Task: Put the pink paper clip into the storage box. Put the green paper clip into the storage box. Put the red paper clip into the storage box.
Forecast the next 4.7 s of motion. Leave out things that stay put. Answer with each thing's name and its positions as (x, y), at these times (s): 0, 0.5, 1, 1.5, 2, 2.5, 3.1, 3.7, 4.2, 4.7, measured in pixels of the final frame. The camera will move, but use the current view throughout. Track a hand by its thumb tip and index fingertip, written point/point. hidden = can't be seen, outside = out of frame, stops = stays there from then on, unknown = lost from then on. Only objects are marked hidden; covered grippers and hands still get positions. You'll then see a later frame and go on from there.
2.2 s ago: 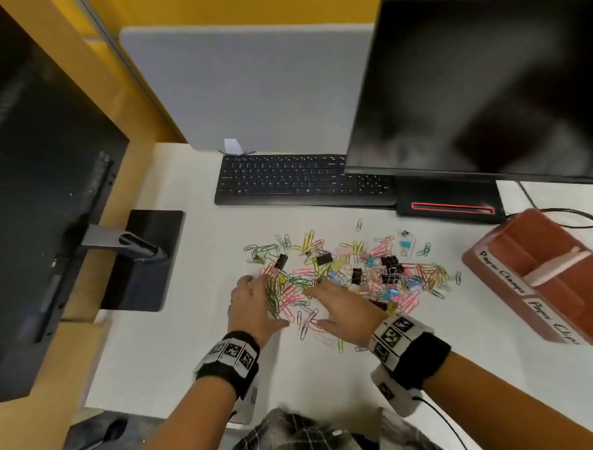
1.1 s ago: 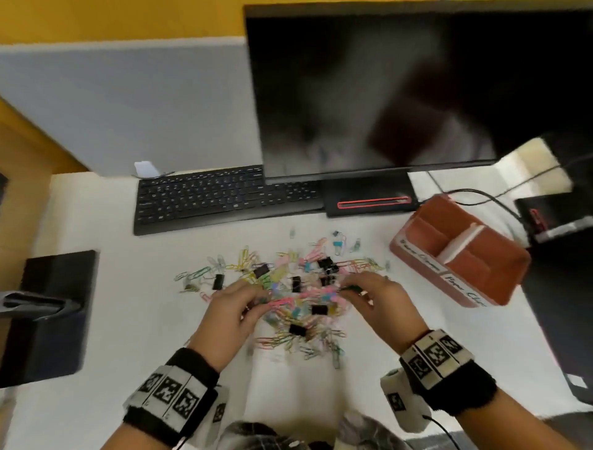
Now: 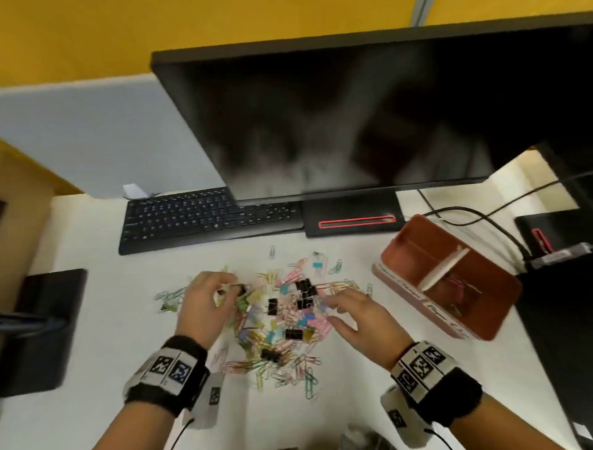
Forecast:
green paper clips: hidden hidden (184, 290) (185, 279) (203, 277) (198, 275) (213, 273) (463, 266) hidden hidden
yellow paper clip: hidden hidden hidden hidden hidden (229, 285) (278, 275) (471, 282) hidden hidden
left hand: (237, 290)/(237, 283) (170, 296)/(167, 280) (180, 297)/(181, 295) (187, 284)/(189, 274) (202, 283)/(204, 276) (195, 277)/(200, 268) (217, 279)/(223, 274) (467, 275)/(476, 266) (375, 240)/(380, 231) (339, 277)/(323, 249)
right hand: (327, 319)/(320, 305) (275, 261)/(258, 247) (282, 276)/(274, 264) (291, 274)/(286, 273) (234, 285)/(225, 280) (240, 278)/(235, 278) (285, 277)/(283, 276) (479, 297)/(478, 287) (475, 259)/(474, 250) (527, 163)/(545, 160)

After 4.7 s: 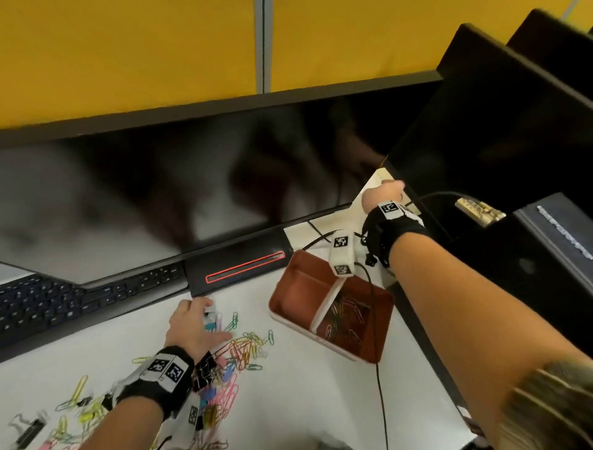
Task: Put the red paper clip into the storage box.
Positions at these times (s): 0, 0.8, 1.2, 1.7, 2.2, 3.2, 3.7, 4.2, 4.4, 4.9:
red paper clip: hidden hidden hidden hidden hidden hidden (192, 354) (176, 352) (218, 344) hidden
tangled bunch of colored paper clips: hidden hidden hidden hidden hidden hidden (232, 352) (235, 355) (257, 350) hidden
left hand: (234, 335)/(213, 306) (220, 332)/(219, 322) (216, 331)/(220, 314) (222, 334)/(209, 313) (212, 332)/(212, 330) (198, 365)/(201, 337) (193, 360)/(191, 352) (182, 360)/(171, 361) (224, 353)/(218, 351) (364, 324)/(356, 301)
right hand: (374, 188)/(389, 183) (385, 213)/(390, 204) unknown

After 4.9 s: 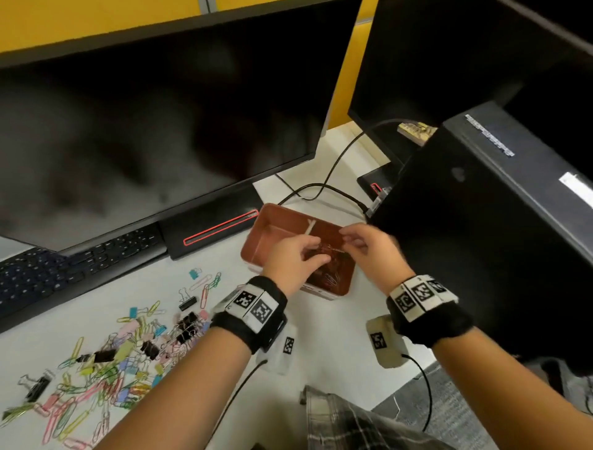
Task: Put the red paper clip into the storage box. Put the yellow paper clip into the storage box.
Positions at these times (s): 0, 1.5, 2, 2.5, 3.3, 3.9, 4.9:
yellow and pink paper clips: hidden hidden (212, 319) (320, 243) hidden hidden hidden
left hand: (328, 257)/(321, 240) (207, 353)/(206, 350) (210, 327)/(210, 322) (321, 253)/(321, 240) (283, 274)/(280, 275) (283, 273)/(280, 273) (138, 420)/(132, 413)
right hand: (345, 247)/(338, 232) (243, 317)/(240, 312) (245, 318)/(241, 322) (333, 248)/(330, 242) (313, 267)/(313, 262) (312, 264)/(314, 262) (221, 320)/(218, 300)

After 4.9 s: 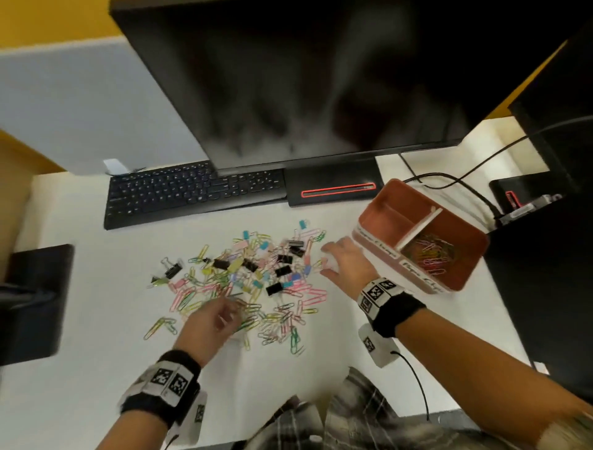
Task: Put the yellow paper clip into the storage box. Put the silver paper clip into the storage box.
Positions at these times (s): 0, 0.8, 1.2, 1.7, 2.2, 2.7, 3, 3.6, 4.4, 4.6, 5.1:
green paper clips: hidden (241, 308) (233, 297) (365, 241) hidden hidden hidden hidden hidden hidden hidden
pale paper clips: hidden hidden (288, 295) (400, 249) (435, 244) hidden hidden hidden hidden hidden hidden
bunch of yellow and green paper clips: (161, 327) (161, 327) (161, 327) (161, 327) (161, 327) (161, 327) (162, 326) (172, 322) (181, 318) (188, 308) hidden
left hand: (242, 323)/(239, 316) (240, 313)/(245, 307) (234, 300)/(239, 294) (368, 247)/(370, 243) (408, 241)/(414, 228) (224, 343)/(213, 322) (179, 347)/(155, 323) (170, 323)/(171, 319) (180, 326)/(182, 323) (182, 325)/(188, 313) (186, 324)/(188, 320)
right hand: (323, 271)/(323, 253) (277, 314)/(280, 307) (288, 296)/(291, 296) (402, 252)/(405, 245) (431, 250)/(430, 236) (314, 349)/(295, 314) (287, 344)/(278, 310) (284, 302)/(286, 298) (294, 292)/(291, 282) (298, 323)/(293, 307) (287, 309)/(288, 306)

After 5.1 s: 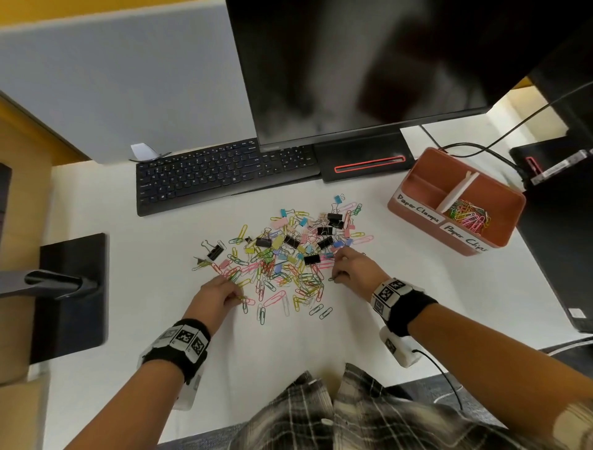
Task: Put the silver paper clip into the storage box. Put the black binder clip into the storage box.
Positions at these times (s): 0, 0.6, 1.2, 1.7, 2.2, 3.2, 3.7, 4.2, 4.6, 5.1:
bunch of yellow and green paper clips: hidden hidden (233, 294) (252, 279) (274, 262) hidden hidden hidden hidden hidden
pink paper clip: hidden hidden (325, 268) (323, 266) (379, 232) hidden hidden hidden hidden hidden
left hand: (237, 302)/(238, 298) (237, 299)/(241, 297) (238, 299)/(233, 291) (236, 296)/(234, 294) (279, 268)/(284, 264) (277, 259)/(265, 252) (236, 293)/(219, 277) (236, 275)/(237, 271) stops
right hand: (336, 279)/(335, 278) (334, 273)/(335, 269) (328, 272)/(328, 262) (329, 268)/(326, 267) (398, 234)/(393, 232) (390, 267)/(378, 248) (331, 271)/(320, 250) (320, 261)/(323, 256) (330, 259)/(330, 253) (347, 250)/(344, 240)

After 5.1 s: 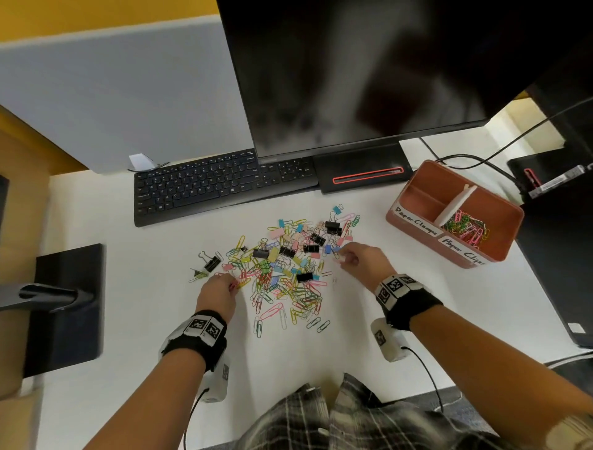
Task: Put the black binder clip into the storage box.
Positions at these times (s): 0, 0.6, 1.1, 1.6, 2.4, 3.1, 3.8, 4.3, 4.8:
bunch of red and yellow paper clips: (234, 286) (236, 285) (305, 254) hidden hidden hidden hidden hidden hidden
left hand: (230, 285)/(233, 286) (231, 285)/(234, 287) (313, 259)/(314, 262) (494, 211)/(493, 197) (256, 310)/(234, 291) (255, 309)/(253, 293) (249, 293)/(250, 292) (249, 288)/(248, 292) (443, 231)/(443, 229)
right hand: (345, 262)/(342, 252) (358, 253)/(360, 250) (417, 241)/(416, 243) (499, 212)/(502, 188) (351, 231)/(342, 218) (338, 248)/(335, 248) (300, 287)/(295, 282) (299, 274)/(297, 277) (486, 222)/(486, 215)

